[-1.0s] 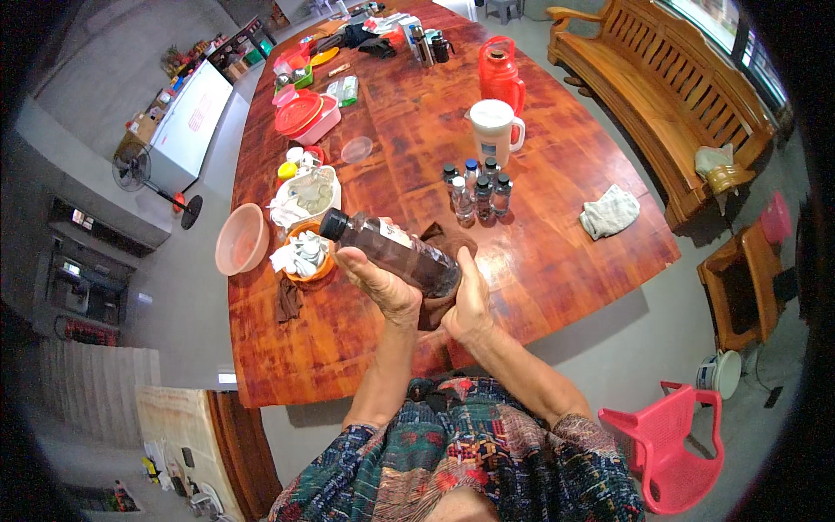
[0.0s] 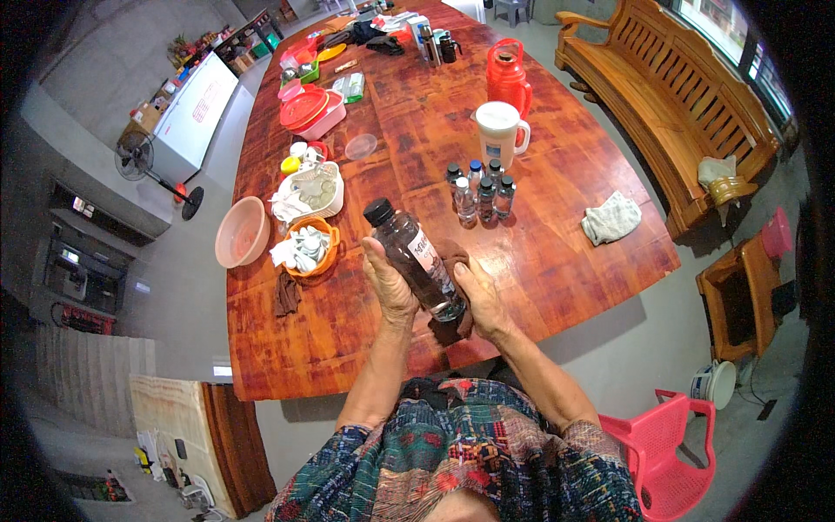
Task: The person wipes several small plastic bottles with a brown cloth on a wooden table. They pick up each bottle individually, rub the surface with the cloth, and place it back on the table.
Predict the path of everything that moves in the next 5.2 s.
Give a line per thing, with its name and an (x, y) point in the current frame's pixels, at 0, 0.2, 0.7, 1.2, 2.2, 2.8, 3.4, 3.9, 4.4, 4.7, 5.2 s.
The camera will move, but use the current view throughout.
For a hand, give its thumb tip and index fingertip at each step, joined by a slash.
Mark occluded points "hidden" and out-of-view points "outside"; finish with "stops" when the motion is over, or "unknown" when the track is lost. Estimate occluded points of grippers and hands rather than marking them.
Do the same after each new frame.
clear plastic bottle with black cap: (417, 264) (425, 256) (425, 272) (430, 263) (431, 353) (433, 294) (391, 258) (410, 275) (391, 264) (393, 252) (404, 237)
brown cloth: (455, 281) (463, 259) (440, 230) (451, 224) (442, 310) (466, 252) (443, 288) (427, 245) (443, 306) (450, 302) (428, 226)
left hand: (363, 239)/(401, 223) (392, 232)/(415, 230) (388, 254)/(413, 237) (411, 255)/(420, 231) (386, 313)/(445, 281) (401, 307)/(433, 254) (346, 266)/(394, 236) (363, 284)/(402, 238) (349, 275)/(386, 234) (361, 253)/(377, 229) (389, 237)/(410, 217)
right hand: (458, 260)/(442, 253) (452, 276)/(463, 264) (431, 251)/(429, 238) (430, 256)/(444, 243) (454, 366)/(403, 307) (435, 283)/(451, 224) (442, 326)/(446, 278) (430, 249)/(417, 231) (460, 261)/(435, 258) (457, 283)/(441, 280) (430, 277)/(431, 253)

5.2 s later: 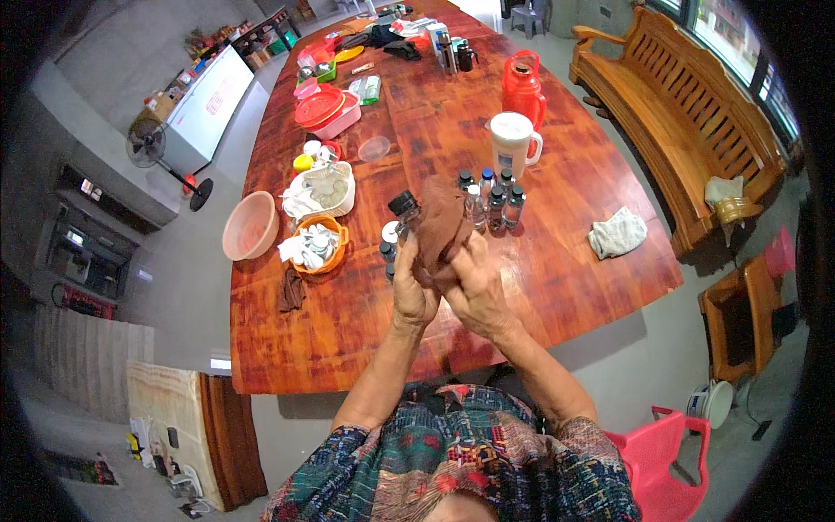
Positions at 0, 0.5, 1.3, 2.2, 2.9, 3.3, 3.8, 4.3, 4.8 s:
clear plastic bottle with black cap: (417, 238) (448, 268) hidden (435, 260) (435, 274) (446, 279) (440, 268) (408, 254) (454, 276)
brown cloth: (442, 228) (494, 264) (456, 254) (469, 297) (472, 301) (481, 250) (473, 295) (461, 299) (492, 269)
left hand: (403, 236)/(424, 218) (444, 249)/(439, 230) (465, 269)/(443, 241) (426, 248)/(423, 228) (449, 268)/(431, 245) (472, 296)/(451, 247) (468, 276)/(428, 232) (416, 242)/(390, 226) (477, 280)/(460, 249)
right hand: (441, 278)/(444, 255) (477, 293)/(488, 270) (463, 287)/(465, 259) (477, 270)/(460, 266) (471, 267)/(462, 265) (472, 281)/(471, 249) (484, 264)/(462, 266) (453, 306)/(463, 316) (485, 280)/(480, 272)

